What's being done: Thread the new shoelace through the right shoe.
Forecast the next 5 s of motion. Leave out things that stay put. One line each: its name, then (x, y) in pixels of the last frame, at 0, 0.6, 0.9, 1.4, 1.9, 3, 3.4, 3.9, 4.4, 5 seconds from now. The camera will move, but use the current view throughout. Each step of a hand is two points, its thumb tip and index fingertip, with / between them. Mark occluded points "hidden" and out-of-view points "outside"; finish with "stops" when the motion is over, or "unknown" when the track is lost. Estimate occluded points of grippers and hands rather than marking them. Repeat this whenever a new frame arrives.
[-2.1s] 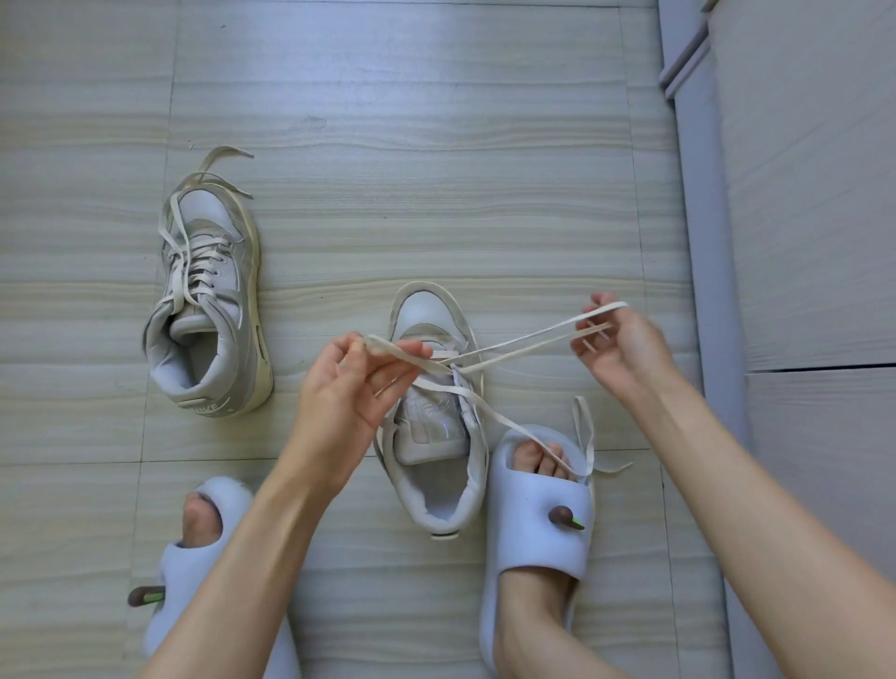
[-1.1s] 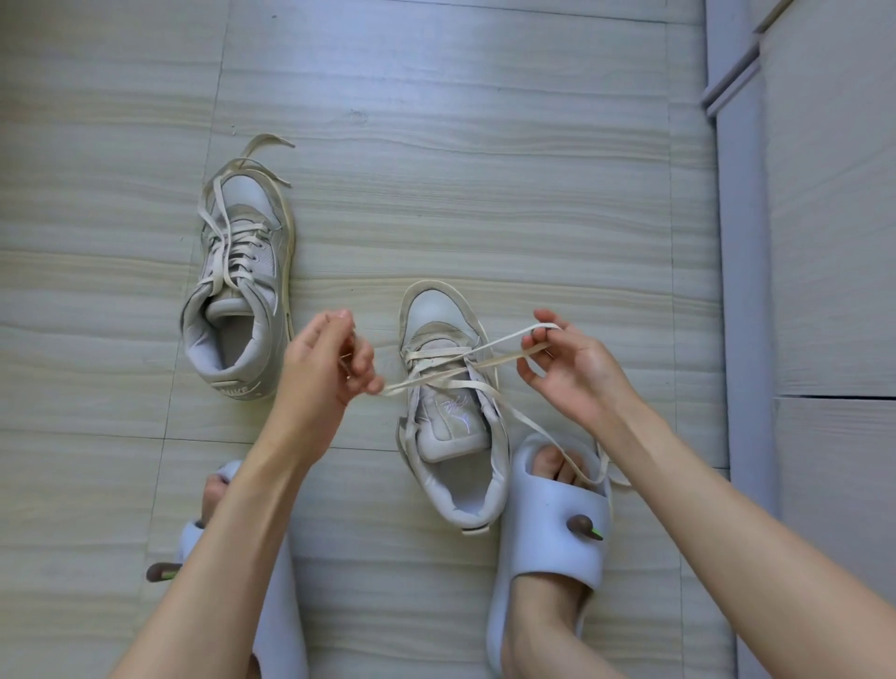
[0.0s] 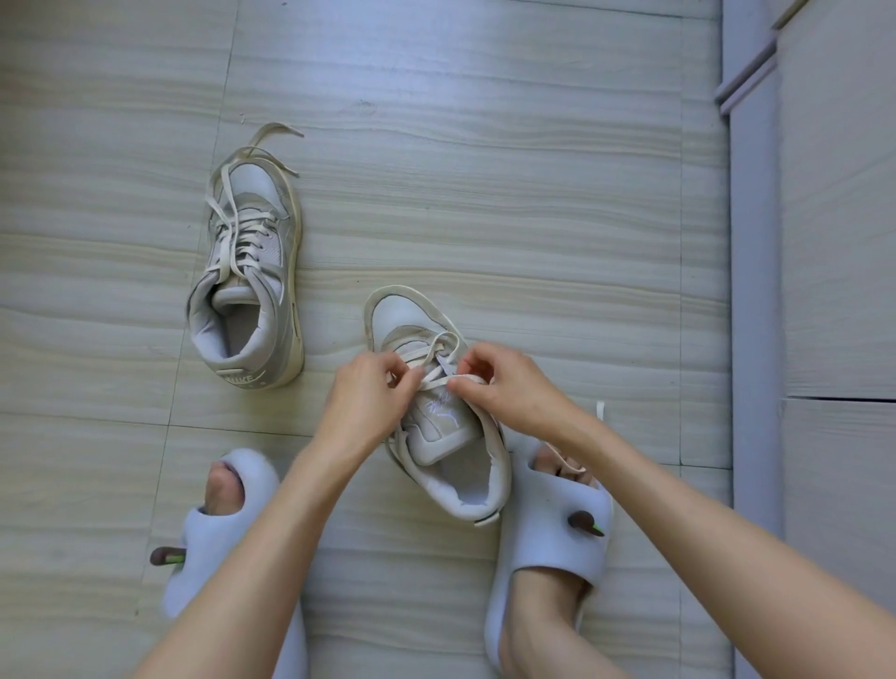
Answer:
white and grey sneaker: (437, 406) (439, 405) (440, 410) (435, 408) (435, 409) (438, 412) (458, 399) (469, 377) stops
flat white shoelace: (437, 367) (436, 359) (437, 362) (424, 372) (427, 372) (432, 379) (454, 357) (469, 341) (461, 331) (478, 326)
left hand: (424, 365)/(410, 384) (434, 377)/(422, 376) (414, 382)/(409, 384) (381, 395)/(366, 399) (404, 361)/(394, 392) (407, 365)/(400, 403) (417, 341)/(420, 371) (382, 319)/(386, 356) (448, 342)/(451, 345) (372, 355)/(372, 371)
right hand: (446, 378)/(457, 377) (449, 337)/(447, 335) (464, 345)/(452, 344) (438, 360)/(451, 372) (449, 369)/(462, 383) (472, 379)/(498, 403) (526, 320)/(531, 345) (589, 351)/(604, 366) (476, 298)/(464, 322) (611, 247)/(600, 243)

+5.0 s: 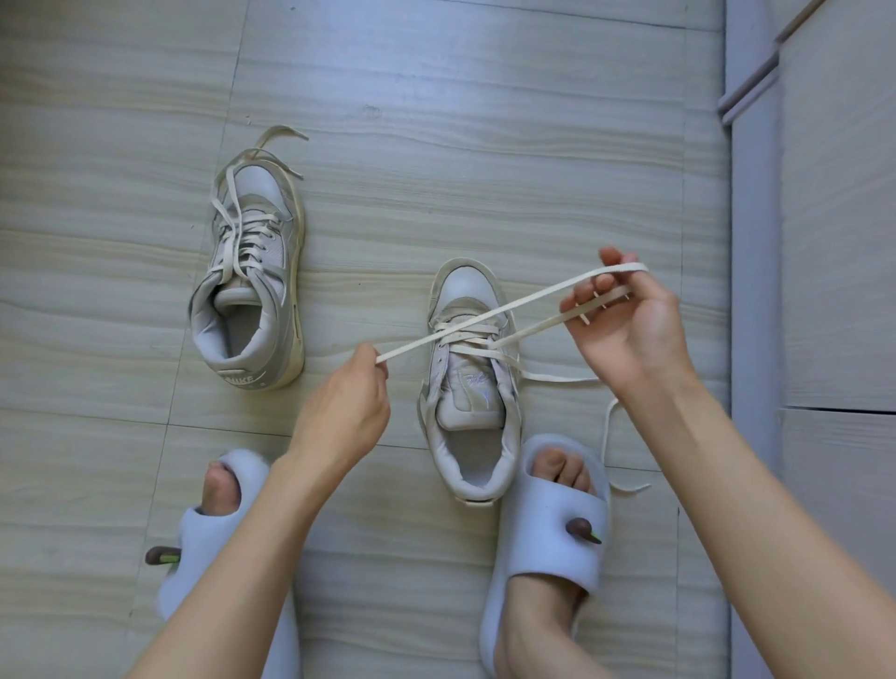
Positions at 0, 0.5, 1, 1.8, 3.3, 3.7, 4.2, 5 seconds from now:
flat white shoelace: (479, 330) (481, 334) (481, 335) (472, 324) (483, 352) (483, 348) (484, 354) (475, 354)
left hand: (372, 358)/(373, 373) (345, 388)/(364, 398) (411, 326)/(423, 332) (452, 342)/(433, 347) (440, 369)/(438, 348) (447, 373)/(442, 344) (443, 369)/(439, 349) (437, 368)/(447, 339)
right hand: (612, 255)/(601, 251) (627, 274)/(611, 268) (599, 309)/(599, 293) (458, 355)/(456, 348) (657, 416)/(655, 431) (527, 358)/(526, 353) (542, 369)/(544, 375) (516, 410)/(520, 414)

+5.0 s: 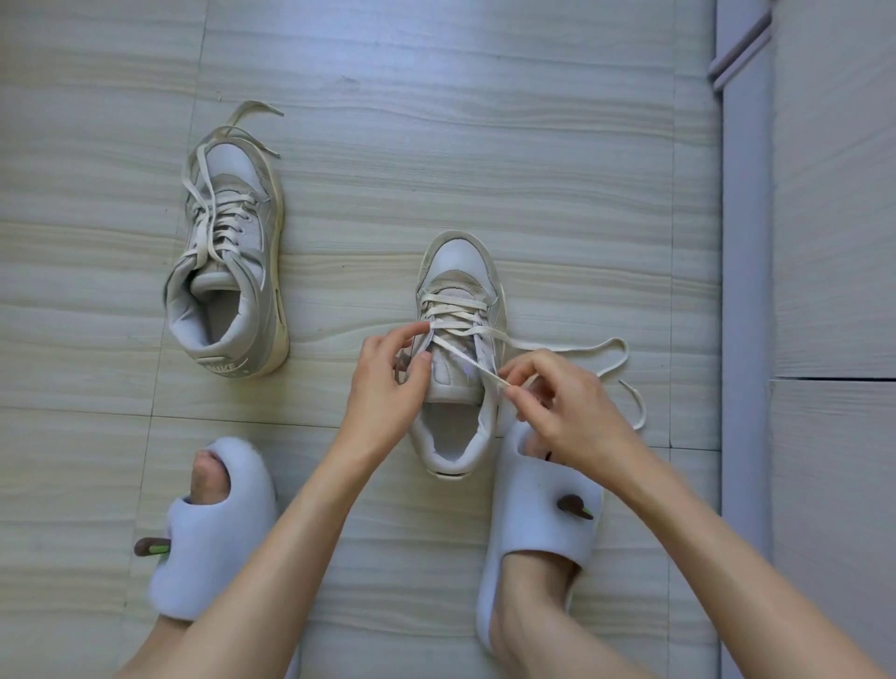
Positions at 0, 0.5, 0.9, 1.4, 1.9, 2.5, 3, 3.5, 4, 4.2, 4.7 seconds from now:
flat white shoelace: (462, 335) (463, 326) (467, 327) (491, 319) (541, 250) (476, 258) (480, 296) (473, 303) (473, 304) (473, 304) (470, 328)
left hand: (424, 350)/(433, 320) (444, 360)/(455, 349) (439, 353)/(453, 345) (566, 335)/(580, 324) (514, 263)/(505, 212) (380, 207)/(384, 193) (435, 308)/(450, 300) (470, 336)/(472, 325) (476, 333)/(472, 325) (474, 334)/(469, 332) (392, 326)/(379, 330)
right hand: (506, 390)/(509, 393) (503, 334)/(495, 318) (502, 345)/(513, 360) (627, 269)/(614, 300) (597, 306)/(587, 319) (580, 356)/(576, 364) (540, 325)/(567, 344) (503, 338)/(504, 337) (489, 337)/(487, 342) (484, 330)/(483, 335) (674, 275)/(678, 322)

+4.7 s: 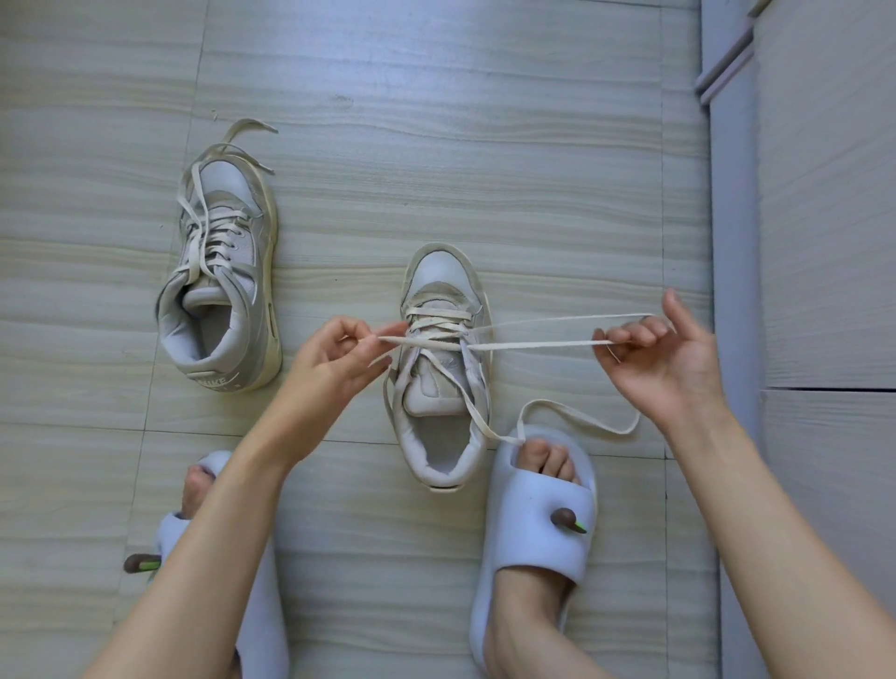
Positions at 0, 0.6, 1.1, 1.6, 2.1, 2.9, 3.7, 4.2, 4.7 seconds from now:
white and grey sneaker: (440, 367) (446, 369) (420, 388) (420, 393) (424, 359) (417, 353) (426, 363) stops
flat white shoelace: (459, 340) (467, 346) (440, 360) (428, 360) (418, 337) (411, 322) (421, 337) (410, 330) (405, 305)
left hand: (381, 339)/(368, 343) (346, 293)/(338, 305) (391, 350)/(381, 354) (396, 330)/(389, 320) (296, 365)/(263, 389) (377, 337)/(380, 339) (338, 353)/(353, 344) (373, 318)/(375, 316) (330, 353)/(342, 344)
right hand: (662, 286)/(667, 333) (626, 305)/(619, 332) (548, 328)/(549, 342) (435, 395)/(463, 402) (457, 360)/(473, 363) (419, 351)/(433, 338) (507, 365)/(511, 368) (410, 349)/(416, 323) (423, 249)/(398, 258)

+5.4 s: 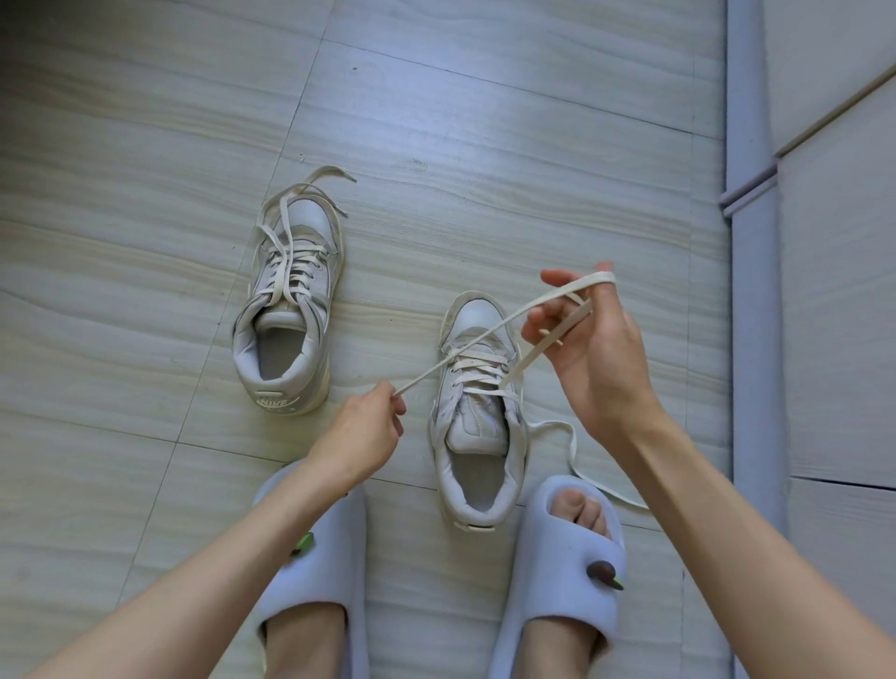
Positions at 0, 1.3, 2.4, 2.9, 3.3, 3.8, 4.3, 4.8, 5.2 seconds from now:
white and grey sneaker: (477, 410) (476, 410) (477, 409) (476, 411) (478, 412) (483, 421) (489, 416) stops
flat white shoelace: (487, 358) (478, 357) (479, 358) (479, 360) (478, 380) (480, 400) (490, 399) (487, 402) (498, 404)
left hand: (379, 407)/(398, 412) (434, 372)/(425, 369) (429, 377)/(432, 370) (450, 387)/(443, 376) (428, 381)/(425, 376) (444, 385)/(429, 414) (450, 365)/(455, 385) (477, 424)/(465, 403) (476, 418)/(455, 402)
right hand: (593, 259)/(537, 275) (459, 397)/(457, 391) (458, 398)/(458, 393) (465, 395)/(459, 393) (563, 398)/(563, 402) (548, 423)/(555, 454) (638, 368)/(656, 401) (537, 414)/(559, 453) (583, 434)/(572, 448)

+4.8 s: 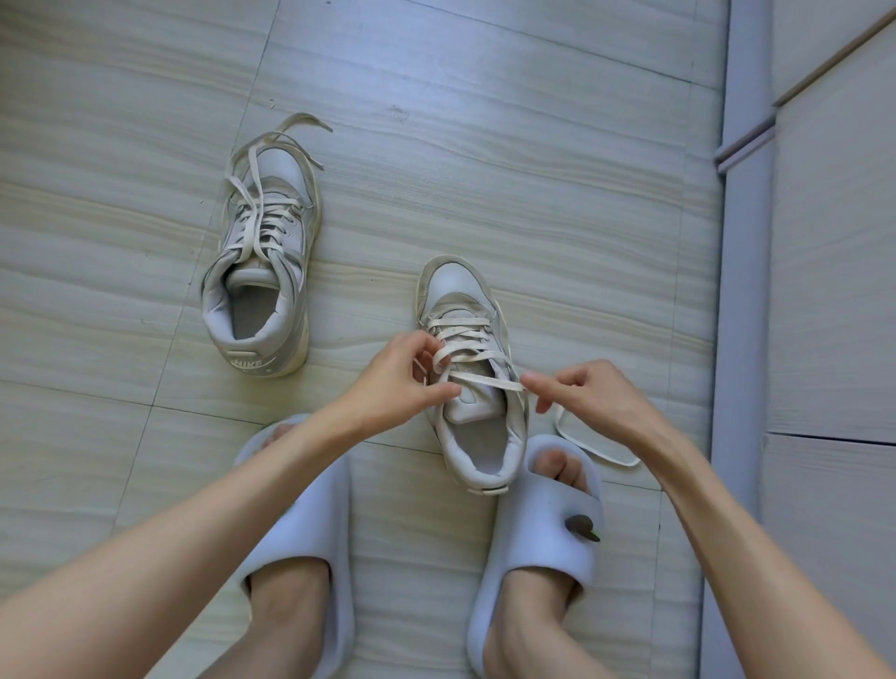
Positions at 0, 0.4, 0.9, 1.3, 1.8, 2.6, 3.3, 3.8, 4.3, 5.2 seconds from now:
flat white shoelace: (469, 361) (480, 364) (470, 358) (467, 358) (464, 355) (466, 356) (508, 332) (488, 295) (486, 296) (478, 326)
left hand: (458, 384)/(447, 362) (458, 378)/(437, 362) (433, 359)/(430, 355) (429, 360)/(432, 354) (430, 362)/(430, 358) (430, 365)/(429, 352) (520, 374)/(542, 331) (419, 265)/(456, 264) (400, 253)/(444, 262) (474, 358)/(481, 351)
right hand: (519, 373)/(541, 411) (565, 393)/(554, 406) (520, 380)/(545, 388) (499, 376)/(521, 380) (475, 395)/(499, 407) (490, 365)/(492, 372) (589, 351)/(561, 375) (574, 358)/(562, 377) (597, 365)/(571, 385) (543, 327)/(519, 349)

